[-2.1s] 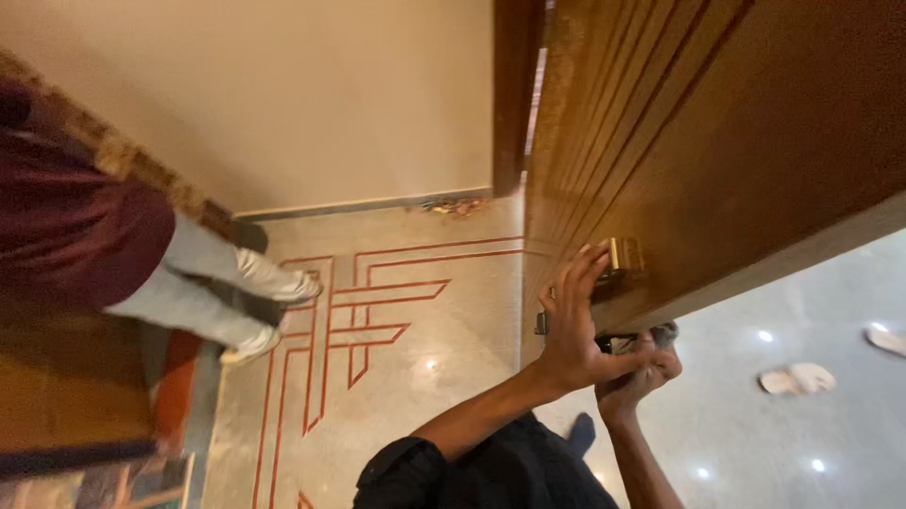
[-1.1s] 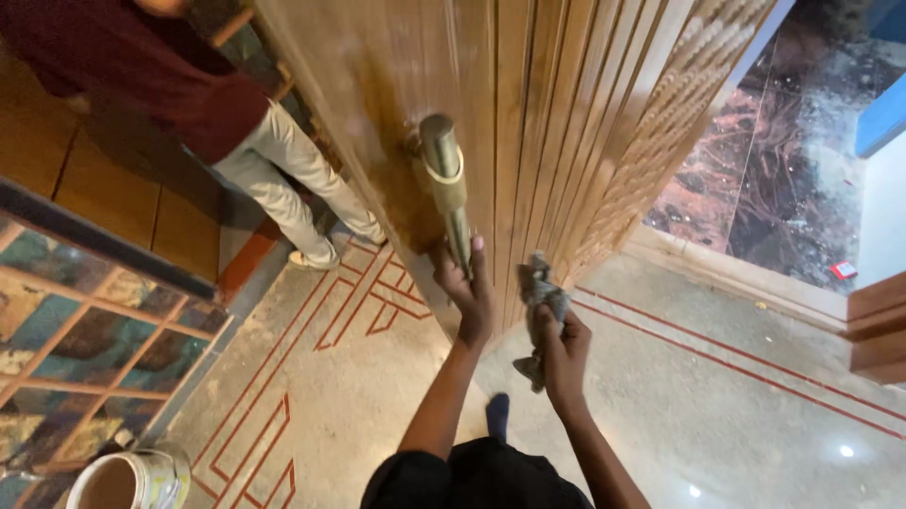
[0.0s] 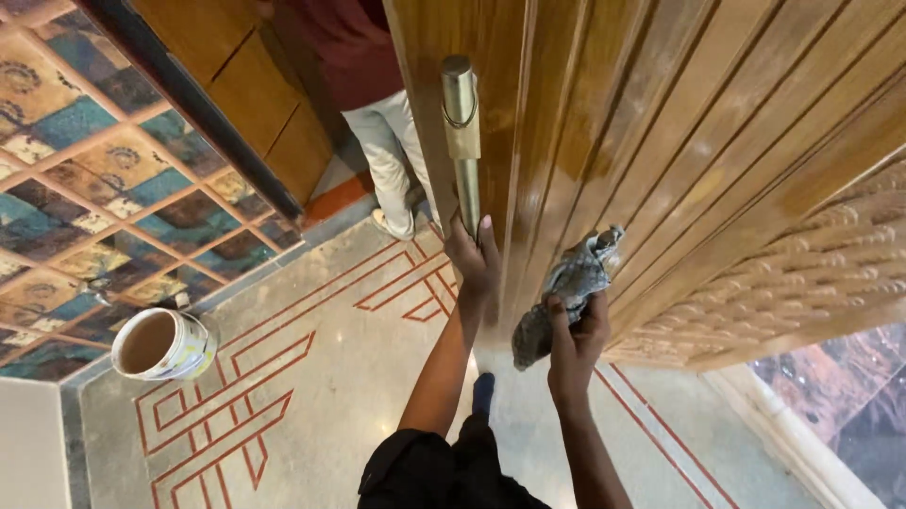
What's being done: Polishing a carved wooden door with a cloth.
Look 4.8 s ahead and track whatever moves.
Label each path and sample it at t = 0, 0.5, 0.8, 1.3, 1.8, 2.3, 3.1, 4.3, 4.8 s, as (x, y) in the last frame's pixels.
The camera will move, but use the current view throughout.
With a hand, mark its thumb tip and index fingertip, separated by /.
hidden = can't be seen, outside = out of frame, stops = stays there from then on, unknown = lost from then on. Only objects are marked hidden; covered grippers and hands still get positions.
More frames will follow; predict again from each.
carved wooden door with brass handle: (644, 184) (628, 116) (647, 78) (654, 47) (628, 40) outside stops
grey patterned cloth: (569, 290) (559, 184) (576, 164) (601, 155) (708, 80) (628, 80) (645, 11) outside (633, 68)
left hand: (483, 216)/(467, 201) (474, 119)/(462, 107) (480, 78)/(470, 55) (495, 48)/(485, 29) (466, 65)/(448, 43) (592, 13)/outside outside (573, 89)/(598, 31) (599, 71)/(620, 15)
right hand: (554, 300)/(573, 275) (546, 183)/(565, 173) (566, 162)/(578, 159) (594, 150)/(617, 144) (668, 77)/(719, 73) (618, 92)/(641, 67) (626, 40)/(645, 25) (660, 12)/outside (615, 82)/(642, 59)

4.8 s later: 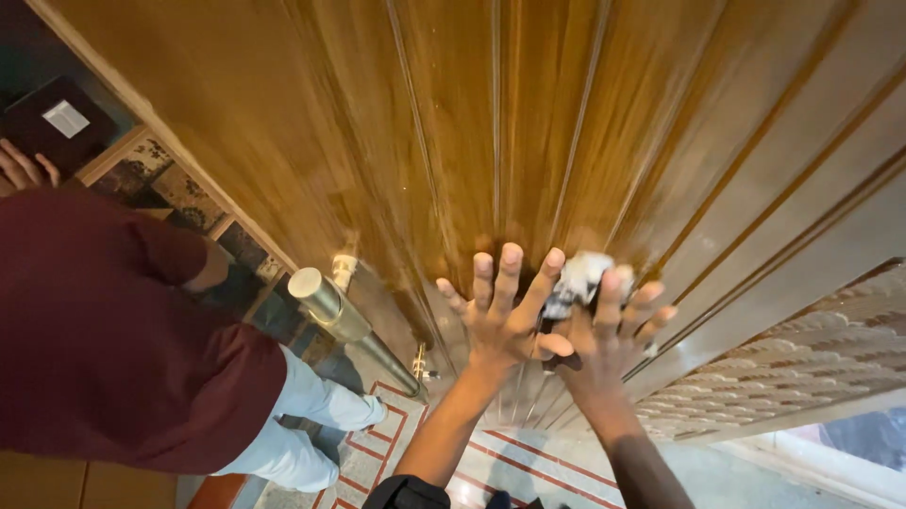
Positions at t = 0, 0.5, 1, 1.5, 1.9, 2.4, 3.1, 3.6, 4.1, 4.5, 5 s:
grey patterned cloth: (580, 283) (576, 286) (588, 240) (532, 281) (518, 307) (526, 190) (497, 329) (466, 270) (459, 274) (512, 231) (546, 323)
left hand: (576, 347)/(552, 253) (563, 367)/(540, 290) (592, 336)/(552, 257) (560, 361)/(509, 277) (553, 405)/(499, 303) (544, 339)/(484, 217) (532, 403)/(482, 334) (535, 371)/(447, 263) (509, 403)/(446, 286) (556, 374)/(486, 242) (555, 387)/(520, 328)
right hand: (565, 304)/(586, 271) (555, 294)/(572, 287) (538, 310)/(550, 306) (527, 277)/(548, 271) (546, 241)/(574, 230) (517, 265)/(548, 249) (471, 343)/(473, 330) (375, 314)/(445, 257) (440, 290)/(441, 267) (462, 340)/(472, 244) (586, 418)/(553, 386)

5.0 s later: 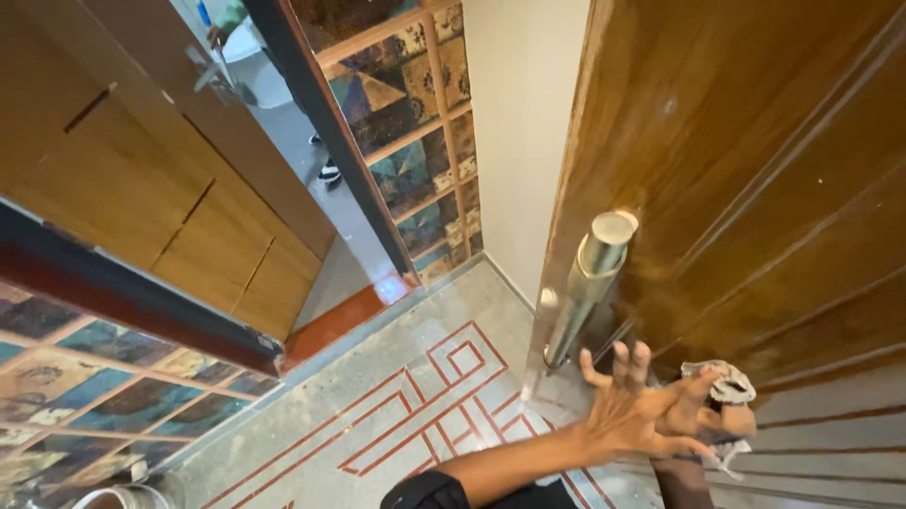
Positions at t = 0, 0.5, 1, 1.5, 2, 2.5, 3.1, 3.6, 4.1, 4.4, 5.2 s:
grey patterned cloth: (722, 387) (882, 294) (668, 393) (679, 353) (756, 344) (755, 291) (689, 348) (661, 269) (717, 281) (615, 324) (599, 322)
left hand: (707, 453)/(706, 374) (899, 461)/(872, 316) (680, 473)/(661, 387) (651, 455)/(648, 348) outside/(712, 310) (598, 449)/(613, 262) (682, 453)/(662, 340) (677, 448)/(613, 305) (557, 436)/(594, 354) (571, 429)/(588, 338) (588, 385)/(540, 321)
right hand: (704, 502)/(692, 449) outside/(653, 488) (605, 429)/(619, 409) (641, 349)/(665, 332) (687, 316)/(774, 338) (821, 307)/(849, 280) (660, 346)/(662, 345) (619, 298)/(656, 277) (753, 293)/(792, 240) (603, 342)/(609, 325) (564, 333)/(556, 332)

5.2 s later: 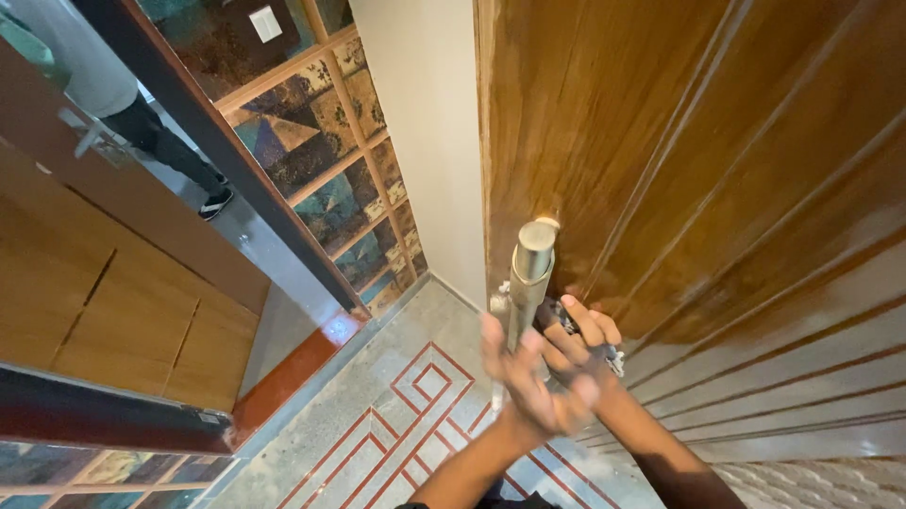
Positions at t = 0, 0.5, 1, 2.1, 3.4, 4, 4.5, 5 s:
grey patterned cloth: (569, 320) (586, 266) (561, 302) (517, 352) (551, 407) (597, 332) (523, 365) (579, 316)
left hand: (584, 382)/(524, 333) (536, 319)/(520, 288) (516, 317)/(507, 297) (497, 296)/(474, 247) (519, 316)/(467, 251) (506, 314)/(488, 259) (511, 341)/(476, 318) (531, 424)/(500, 387)
right hand: (540, 340)/(534, 342) (620, 275)/(619, 242) (570, 323)/(576, 294) (527, 315)/(556, 288) (561, 312)/(539, 291) (607, 320)/(747, 305) (514, 387)/(510, 381) (607, 330)/(613, 300)

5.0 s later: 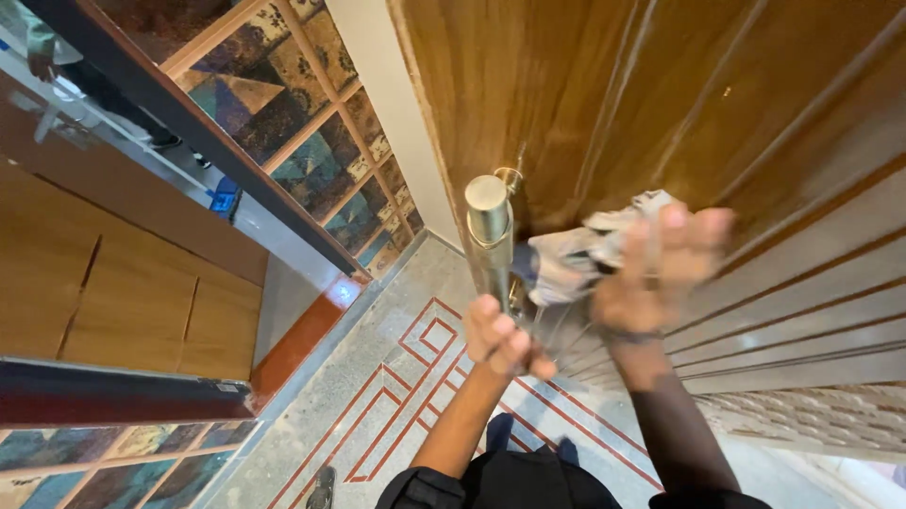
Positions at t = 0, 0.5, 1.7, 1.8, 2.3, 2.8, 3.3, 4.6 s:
grey patterned cloth: (595, 252) (599, 303) (846, 160) (770, 154) (779, 233) (688, 298) outside (772, 319)
left hand: (550, 365)/(515, 332) (573, 373)/(614, 265) (646, 318)/(635, 189) (621, 333)/(626, 168) (702, 234)/(696, 156) (664, 250)/(667, 217) (829, 205)/(842, 145) (750, 322)/(761, 284)
right hand: (626, 264)/(631, 231) (611, 299)/(637, 278) (857, 175)/(881, 116) (772, 180)/(767, 139) (796, 234)/(802, 198) (669, 301)/(714, 280) (873, 207)/outside (737, 321)/(789, 299)

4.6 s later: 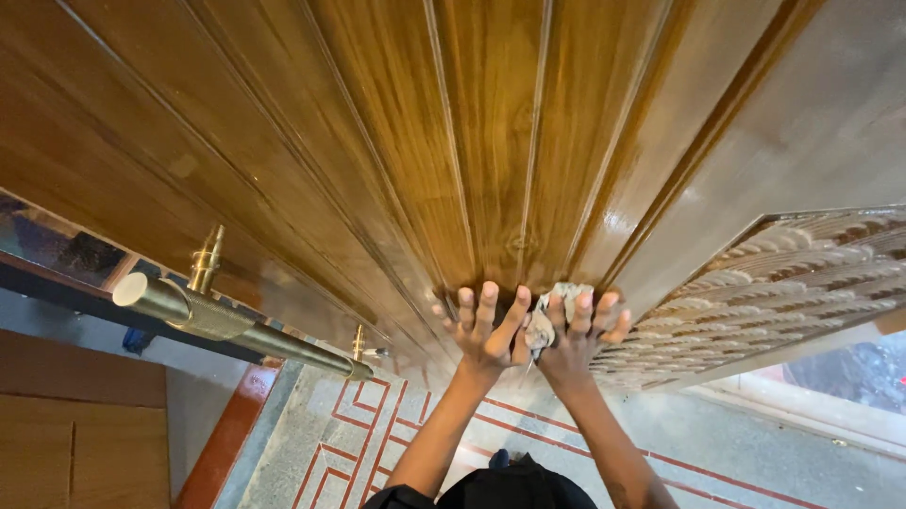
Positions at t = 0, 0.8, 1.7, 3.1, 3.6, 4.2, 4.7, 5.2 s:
grey patterned cloth: (552, 311) (525, 339) (536, 332) (531, 261) (568, 324) (580, 261) (626, 161) (573, 274)
left hand: (525, 321)/(523, 287) (555, 257)/(558, 225) (519, 367)/(512, 333) (480, 353)/(462, 273) (578, 352)/(542, 297) (586, 357)/(538, 249) (660, 321)/(596, 209) (616, 337)/(569, 288)
right hand: (534, 319)/(554, 292) (522, 340)/(522, 322) (510, 345)/(524, 320) (491, 280)/(530, 237) (555, 328)/(561, 303) (581, 275)/(580, 240) (587, 191)/(621, 145) (570, 286)/(565, 258)

